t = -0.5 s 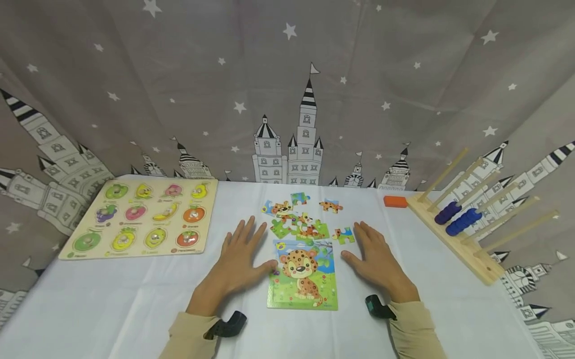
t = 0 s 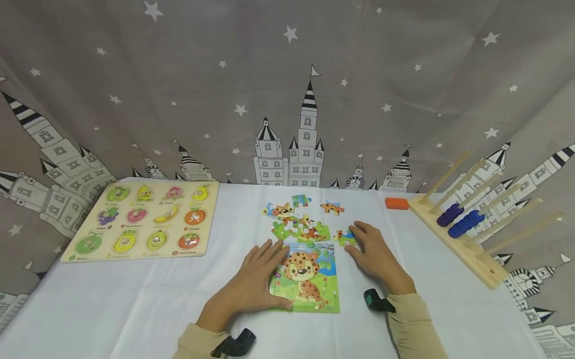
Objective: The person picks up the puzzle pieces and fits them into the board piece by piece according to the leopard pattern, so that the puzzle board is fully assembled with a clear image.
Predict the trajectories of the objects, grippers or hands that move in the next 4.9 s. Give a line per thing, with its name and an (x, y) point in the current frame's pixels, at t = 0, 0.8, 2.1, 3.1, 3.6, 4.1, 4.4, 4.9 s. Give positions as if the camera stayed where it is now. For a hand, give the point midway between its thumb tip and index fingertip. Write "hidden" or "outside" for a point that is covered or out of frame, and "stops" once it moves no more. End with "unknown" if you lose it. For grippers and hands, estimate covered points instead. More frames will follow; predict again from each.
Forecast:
blue, green and orange edge puzzle piece: (346, 238) (336, 253) (326, 266) (327, 274) stops
green corner puzzle piece with leopard tail: (320, 232) (320, 232) (320, 232) (323, 230) (329, 274) (329, 283) (327, 284) (324, 285)
left hand: (282, 274) (291, 274) (300, 276) stops
right hand: (337, 237) (333, 250) (320, 255) (317, 229) (317, 262) (310, 282) stops

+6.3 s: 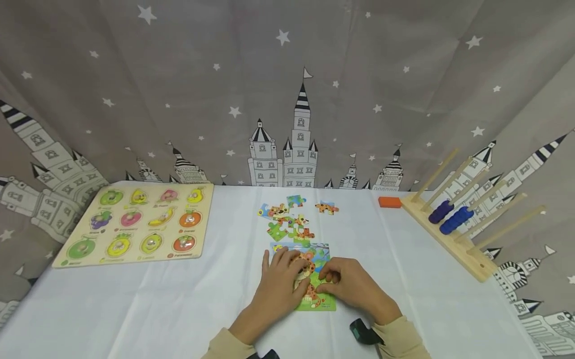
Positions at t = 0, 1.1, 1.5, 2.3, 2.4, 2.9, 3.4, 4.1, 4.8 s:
green corner puzzle piece with leopard tail: (320, 286) (322, 298) stops
orange leopard forehead puzzle piece: (327, 208) (329, 207) (314, 246) (304, 258) stops
green puzzle piece with leopard paws: (303, 236) (303, 236) (303, 236) (303, 236) (303, 236) (303, 237) (302, 238) (311, 264) (304, 292)
right hand: (307, 285) (321, 208) (311, 235) (299, 255) (298, 255) (299, 235) (295, 232) (306, 259) (295, 285)

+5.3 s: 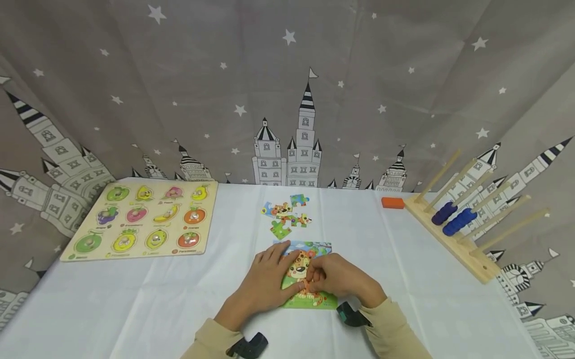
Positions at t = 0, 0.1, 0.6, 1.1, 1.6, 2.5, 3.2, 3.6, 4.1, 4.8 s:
puzzle piece with leopard cheek and flower: (302, 220) (302, 220) (302, 220) (302, 221) (303, 218) (284, 268) (283, 273) stops
left hand: (290, 265) (291, 265) (291, 266) (291, 266) (291, 265) (273, 270) stops
right hand: (299, 284) (299, 285) (305, 249) (296, 217) (298, 217) (281, 267) (291, 259) (290, 259) (297, 211) (286, 201)

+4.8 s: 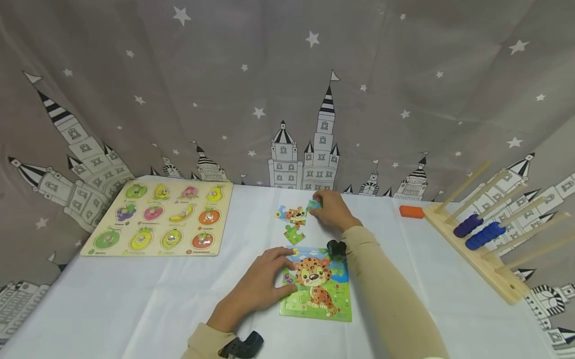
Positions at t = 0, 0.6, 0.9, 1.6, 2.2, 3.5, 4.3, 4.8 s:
blue and green corner puzzle piece: (314, 205) (337, 244) (336, 258) (336, 260) (336, 259) (336, 260) hidden hidden
left hand: (285, 279) (285, 279) (285, 278) (287, 277) (306, 281) (305, 275) (288, 278) (286, 278)
right hand: (301, 204) (324, 235) (327, 253) (325, 257) (323, 257) (319, 260) (296, 215) (286, 216)

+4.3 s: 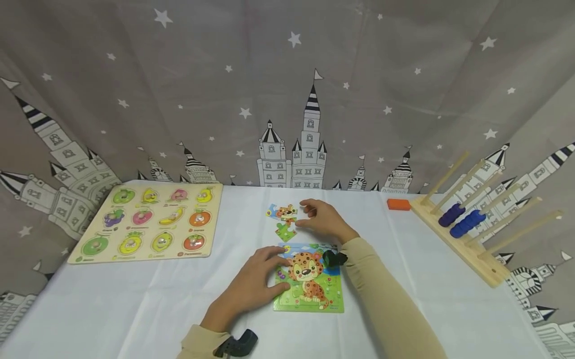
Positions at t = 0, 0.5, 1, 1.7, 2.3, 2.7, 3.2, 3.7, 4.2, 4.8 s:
leopard face puzzle piece: (288, 212) (289, 211) (294, 210) (305, 262) (306, 267) (306, 268) stops
right hand: (286, 213) (277, 215) (281, 209) (298, 260) (299, 267) (296, 266) (296, 268) (296, 270) stops

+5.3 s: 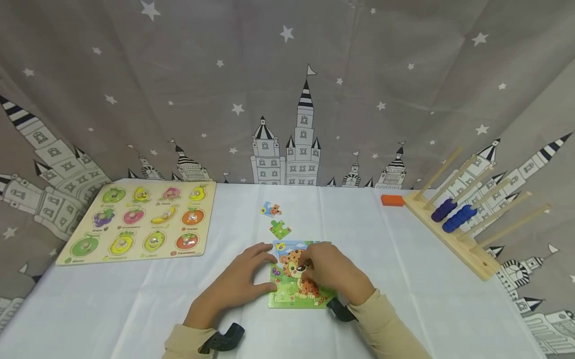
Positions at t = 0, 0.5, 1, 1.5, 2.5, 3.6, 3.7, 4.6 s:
green grass corner puzzle piece: (280, 229) (280, 229) (281, 229) (287, 238) (283, 288) (284, 294) stops
right hand: (289, 271) (272, 229) (272, 229) (278, 232) (270, 277) (271, 234) (270, 221) (258, 208)

